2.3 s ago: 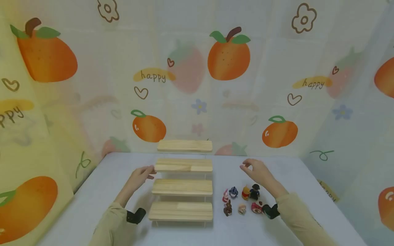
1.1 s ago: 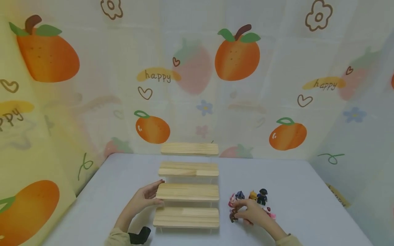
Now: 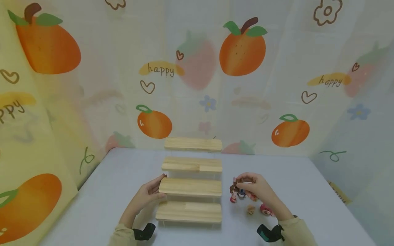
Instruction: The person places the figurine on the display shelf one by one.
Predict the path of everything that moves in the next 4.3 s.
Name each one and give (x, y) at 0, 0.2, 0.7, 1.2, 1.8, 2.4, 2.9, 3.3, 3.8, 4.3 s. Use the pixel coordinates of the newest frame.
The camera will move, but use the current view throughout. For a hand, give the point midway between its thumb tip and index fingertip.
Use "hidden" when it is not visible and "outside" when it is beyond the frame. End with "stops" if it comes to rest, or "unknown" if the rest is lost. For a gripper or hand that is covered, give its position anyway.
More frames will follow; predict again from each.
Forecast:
brown kangaroo figurine: (234, 187) (233, 180) (224, 164) (207, 148) (184, 135) (174, 135) stops
right hand: (232, 181) (229, 174) (221, 157) (203, 143) (179, 130) (169, 130) (167, 132) (167, 133) (170, 132) (183, 114)

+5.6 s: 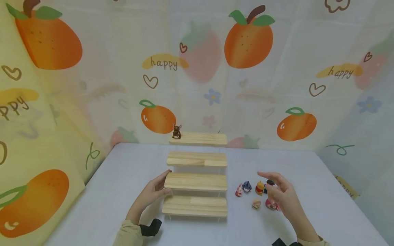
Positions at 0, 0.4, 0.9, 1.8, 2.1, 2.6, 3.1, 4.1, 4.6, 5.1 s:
beige round-headed figurine: (256, 204) (256, 204) (256, 204) (255, 202) (255, 202) (256, 202) (253, 188) (231, 156) (213, 144) (197, 139)
right hand: (259, 178) (255, 193) (251, 198) (250, 199) (249, 199) (250, 198) (247, 184) (228, 152) (210, 140) (194, 136)

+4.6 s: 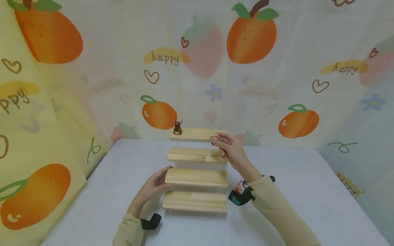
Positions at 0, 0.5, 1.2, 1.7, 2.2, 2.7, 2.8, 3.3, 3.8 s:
beige round-headed figurine: (214, 140) (198, 135) (190, 130) stops
right hand: (211, 136) (195, 132) (186, 127) (185, 126) (186, 127) (186, 128) (185, 128) (189, 131) (195, 135)

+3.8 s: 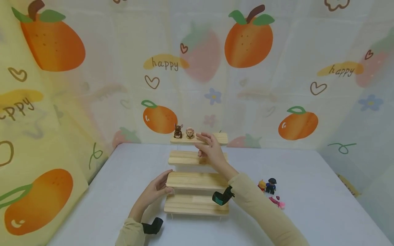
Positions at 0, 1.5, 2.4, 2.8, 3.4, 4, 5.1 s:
pink bear cake-roll figurine: (275, 200) (275, 200) (275, 200) (272, 203) (271, 202) (272, 203) (268, 193)
right hand: (195, 138) (262, 173) (273, 190) (268, 193) (265, 199) (265, 199) (264, 189)

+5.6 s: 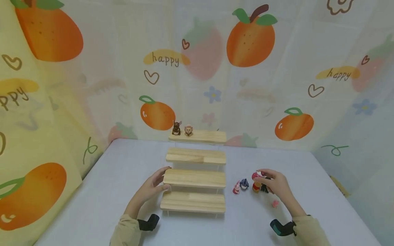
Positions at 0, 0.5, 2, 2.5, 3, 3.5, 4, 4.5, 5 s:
pink bear cake-roll figurine: (257, 177) (246, 163) (215, 137) (208, 132) (205, 132) stops
right hand: (252, 174) (240, 159) (209, 134) (203, 127) (199, 127) (199, 127) (199, 127) (200, 127) (207, 127)

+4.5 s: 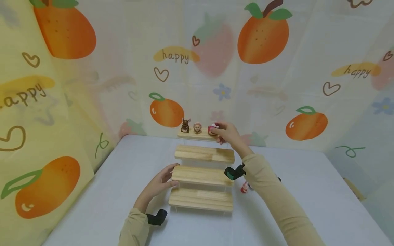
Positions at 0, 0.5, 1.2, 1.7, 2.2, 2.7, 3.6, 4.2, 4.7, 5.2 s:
tiny light pink figurine: (286, 204) (286, 204) (286, 204) (286, 204) (286, 204) (286, 204) (285, 203) (281, 197) (274, 183) (265, 164)
right hand: (209, 125) (216, 125) (239, 131) (264, 141) (277, 167) (281, 189) (278, 200) (275, 194) (266, 182) (258, 162)

